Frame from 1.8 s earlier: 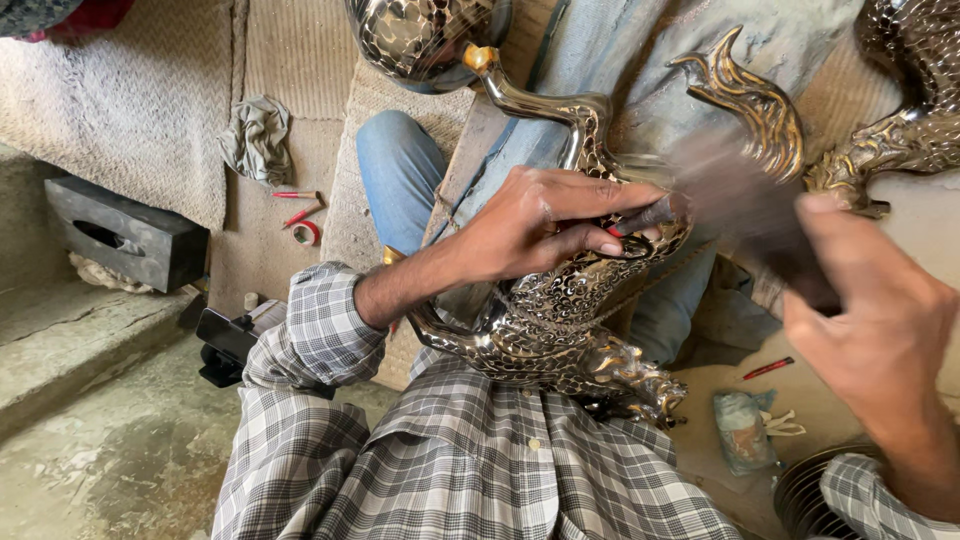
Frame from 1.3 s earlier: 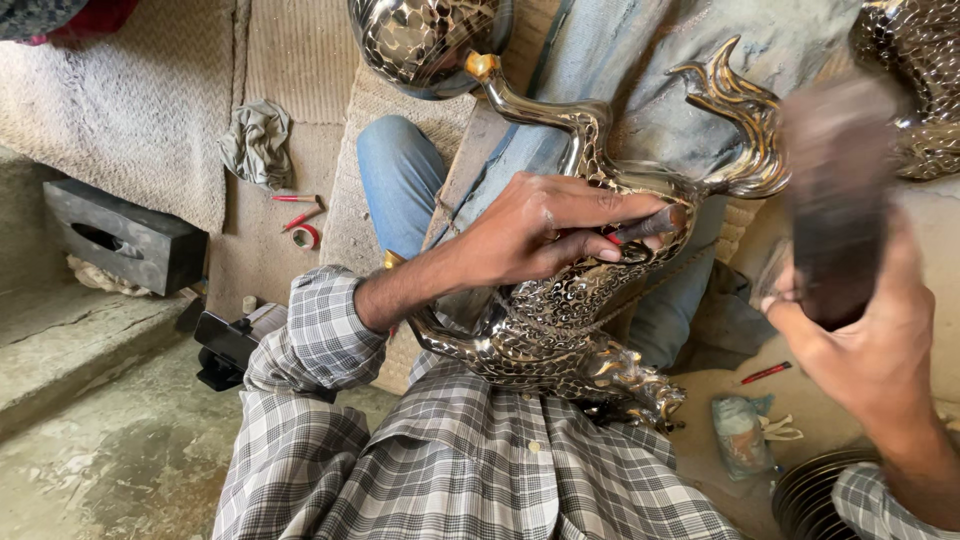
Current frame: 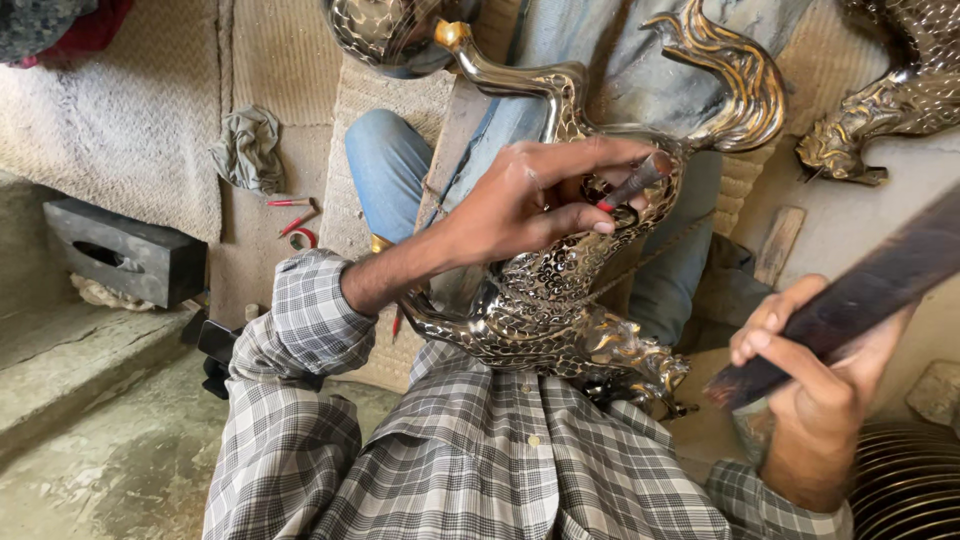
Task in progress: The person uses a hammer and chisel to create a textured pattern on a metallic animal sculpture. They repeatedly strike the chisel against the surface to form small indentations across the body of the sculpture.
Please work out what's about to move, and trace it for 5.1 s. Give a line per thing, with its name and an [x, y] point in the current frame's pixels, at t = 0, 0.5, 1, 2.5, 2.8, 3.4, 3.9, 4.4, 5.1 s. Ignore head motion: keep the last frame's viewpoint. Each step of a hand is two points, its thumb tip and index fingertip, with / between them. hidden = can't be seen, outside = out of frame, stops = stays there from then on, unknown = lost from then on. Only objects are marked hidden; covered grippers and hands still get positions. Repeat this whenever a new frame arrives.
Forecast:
metal chisel with red band: [633, 183] [647, 199] [640, 189] [653, 200] [657, 203] [660, 197] [680, 225] [688, 234] [692, 219]
dark wooden mallet bar: [855, 297] [883, 228] [889, 293] [805, 170] [763, 195] [861, 242] [864, 321] [865, 304] [870, 252]
left hand: [611, 225]/[654, 147] [622, 237]/[671, 167] [612, 230]/[646, 158] [620, 227]/[671, 169] [621, 229]/[675, 176] [626, 229]/[680, 172] [649, 245]/[711, 200] [649, 252]/[711, 209] [655, 248]/[719, 189]
right hand: [768, 331]/[902, 249] [775, 283]/[826, 251] [809, 284]/[909, 222] [760, 271]/[860, 155] [768, 268]/[842, 172] [753, 300]/[876, 257] [783, 321]/[934, 328] [755, 299]/[826, 267] [757, 303]/[913, 247]

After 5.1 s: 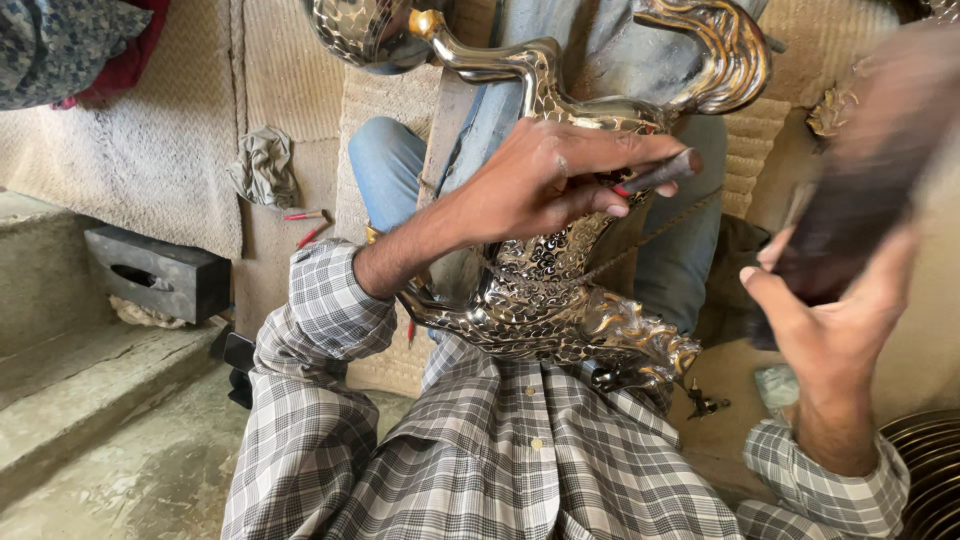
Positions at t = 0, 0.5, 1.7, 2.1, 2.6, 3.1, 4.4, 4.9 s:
metal chisel with red band: [658, 174] [660, 175] [654, 185] [614, 144] [576, 177] [563, 231] [552, 227] [579, 227]
dark wooden mallet bar: [861, 195] [847, 164] [873, 158] [809, 168] [808, 287] [778, 384] [768, 235] [875, 280]
left hand: [628, 211]/[680, 138] [630, 210]/[681, 143] [622, 214]/[675, 155] [600, 173]/[642, 112] [566, 209]/[577, 165] [545, 252]/[567, 218] [551, 244]/[568, 217] [553, 239]/[581, 206]
right hand: [751, 265]/[904, 181] [757, 250]/[833, 167] [767, 243]/[816, 192] [754, 259]/[827, 192] [695, 297]/[761, 289] [724, 366]/[734, 377] [779, 341]/[787, 317] [794, 322]/[788, 317]

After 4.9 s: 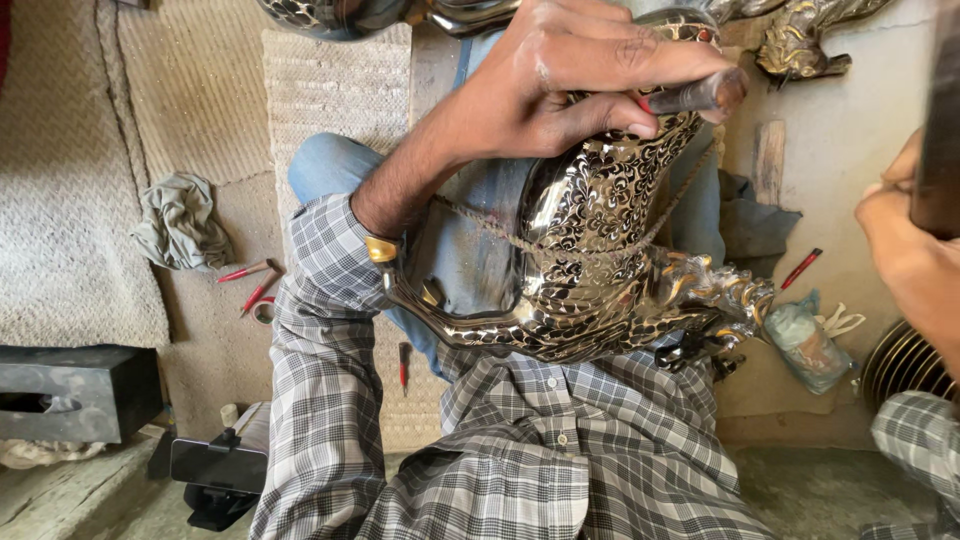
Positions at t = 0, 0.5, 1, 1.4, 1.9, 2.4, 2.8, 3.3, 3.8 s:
metal chisel with red band: [693, 96] [680, 101] [702, 80] [714, 139] [722, 122] [708, 119] [708, 122] [730, 126] [736, 78]
dark wooden mallet bar: [941, 127] [845, 98] [897, 123] [922, 247] [917, 254] [853, 126] [858, 124] [925, 228] [927, 175]
left hand: [642, 137]/[702, 56] [641, 139]/[702, 68] [644, 138]/[716, 55] [648, 163]/[725, 111] [658, 155]/[728, 93] [661, 146]/[729, 87] [656, 125]/[724, 92] [657, 138]/[730, 93] [675, 141]/[745, 59]
right hand: [862, 203]/[847, 203] [869, 201]/[857, 197] [846, 206]/[843, 211] [868, 237]/[863, 239] [870, 244]/[889, 246] [866, 222]/[866, 230] [874, 232]/[871, 236] [881, 216]/[880, 234] [873, 237]/[875, 243]

